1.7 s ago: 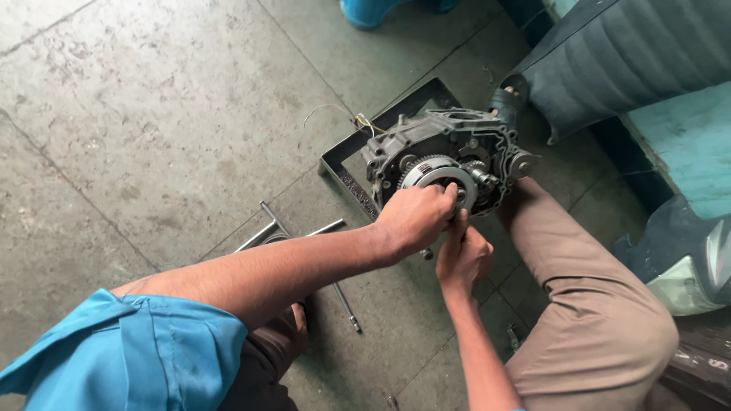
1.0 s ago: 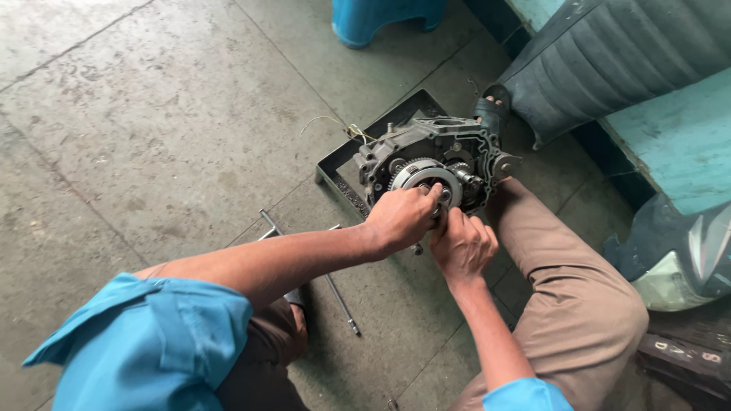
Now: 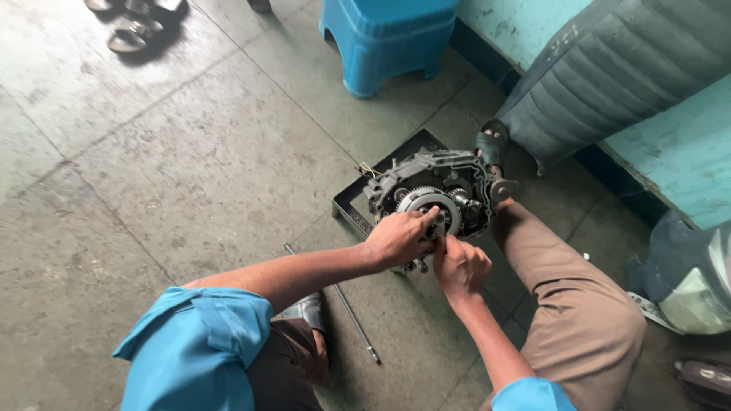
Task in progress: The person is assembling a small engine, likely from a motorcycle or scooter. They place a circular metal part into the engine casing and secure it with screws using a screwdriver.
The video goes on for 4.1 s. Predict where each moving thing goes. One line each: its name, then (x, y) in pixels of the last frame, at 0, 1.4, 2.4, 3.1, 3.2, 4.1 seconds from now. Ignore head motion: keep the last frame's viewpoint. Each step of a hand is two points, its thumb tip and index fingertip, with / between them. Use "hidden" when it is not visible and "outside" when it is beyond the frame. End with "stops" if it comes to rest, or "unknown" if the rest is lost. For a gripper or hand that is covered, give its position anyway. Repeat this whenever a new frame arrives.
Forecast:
left hand: (431, 245)/(435, 205) (430, 239)/(423, 205) (432, 229)/(430, 200) (430, 229)/(428, 201) (430, 229)/(428, 201) (425, 234)/(423, 212)
right hand: (439, 232)/(446, 249) (441, 233)/(452, 240) (446, 220)/(451, 240) (442, 227)/(450, 236) (442, 223)/(450, 237) (434, 246)/(443, 247)

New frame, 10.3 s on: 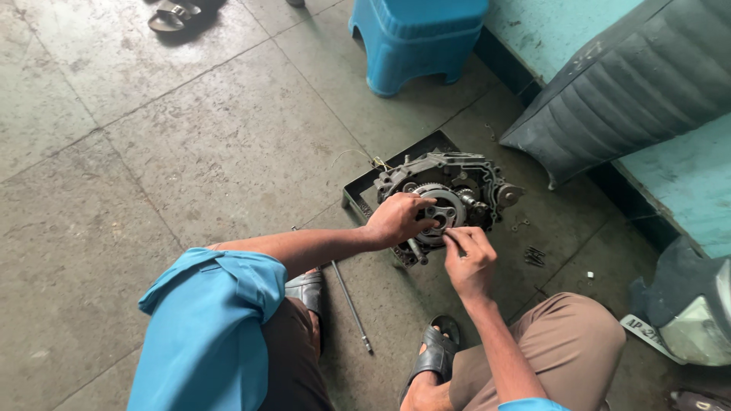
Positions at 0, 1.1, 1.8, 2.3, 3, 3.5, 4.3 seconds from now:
small steel bolt: hidden hidden hidden hidden hidden (445, 392) (468, 287)
small steel bolt: hidden hidden hidden hidden (470, 337) outside hidden
left hand: (437, 225)/(434, 201) (437, 226)/(435, 201) (438, 226)/(435, 200) (437, 224)/(436, 196) (449, 274)/(497, 271) (384, 345)/(462, 321) (408, 296)/(417, 288)
right hand: (446, 236)/(449, 229) (448, 236)/(448, 228) (448, 233)/(452, 229) (458, 233)/(460, 233) (549, 353)/(547, 322) (462, 406)/(469, 373) (468, 292)/(475, 284)

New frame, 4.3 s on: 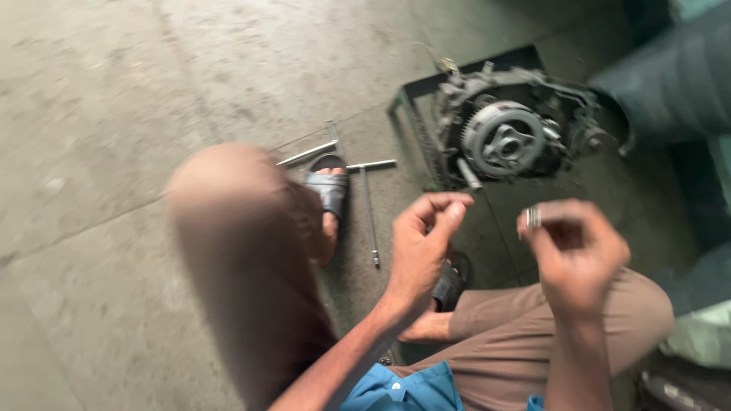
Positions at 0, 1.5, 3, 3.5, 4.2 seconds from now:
small steel bolt: (532, 217) (508, 172) (516, 190) (517, 176) (516, 178)
left hand: (462, 204)/(471, 202) (494, 169)/(494, 163) (498, 170)/(499, 153) stops
right hand: (528, 222)/(543, 216) (507, 178)/(512, 171) (512, 201)/(518, 192) (510, 186)/(522, 174) (515, 180)/(529, 175)

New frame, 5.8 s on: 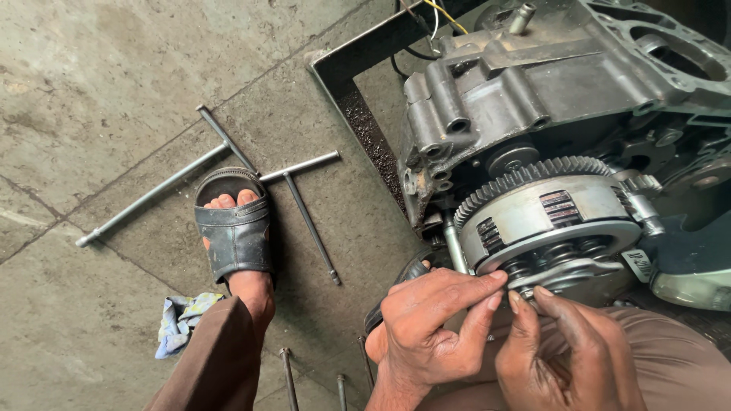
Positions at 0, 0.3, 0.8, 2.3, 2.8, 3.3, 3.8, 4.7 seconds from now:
left hand: (495, 296)/(496, 274) (487, 295)/(489, 274) (484, 300)/(494, 274) (405, 376)/(417, 347) outside/(456, 401) outside (524, 319)/(542, 260) (501, 171)/(546, 117)
right hand: (517, 299)/(546, 296) (520, 283)/(546, 290) (520, 290)/(537, 294) (455, 260)/(499, 282) (450, 259)/(483, 258) (460, 264)/(491, 259) (450, 237)/(490, 226) (478, 247)/(502, 249)

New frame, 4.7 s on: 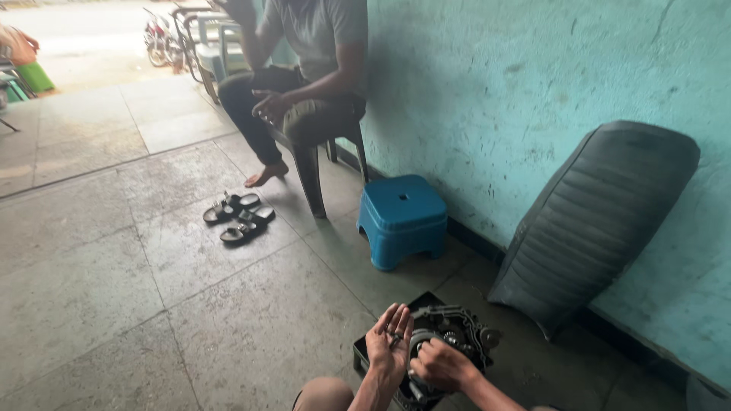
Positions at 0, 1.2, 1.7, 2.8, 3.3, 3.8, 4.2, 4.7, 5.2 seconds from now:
small steel bolt: (393, 338) (444, 328) (444, 332) (452, 347) (443, 350) (435, 355) (436, 356) (433, 345) (430, 350)
left hand: (383, 317)/(397, 306) (418, 336)/(420, 330) (439, 340)/(435, 336) (426, 346)/(434, 345) (427, 353)/(429, 352) (426, 356)/(435, 352) (426, 356)/(436, 353) (424, 356)/(434, 353) (421, 353)/(429, 348)
right hand: (419, 370)/(429, 368) (440, 334)/(448, 327) (443, 334)/(446, 327) (454, 350)/(459, 349) (444, 356)/(447, 352) (438, 361)/(435, 353) (442, 363)/(437, 355) (446, 365)/(444, 360) (440, 364)/(441, 362)

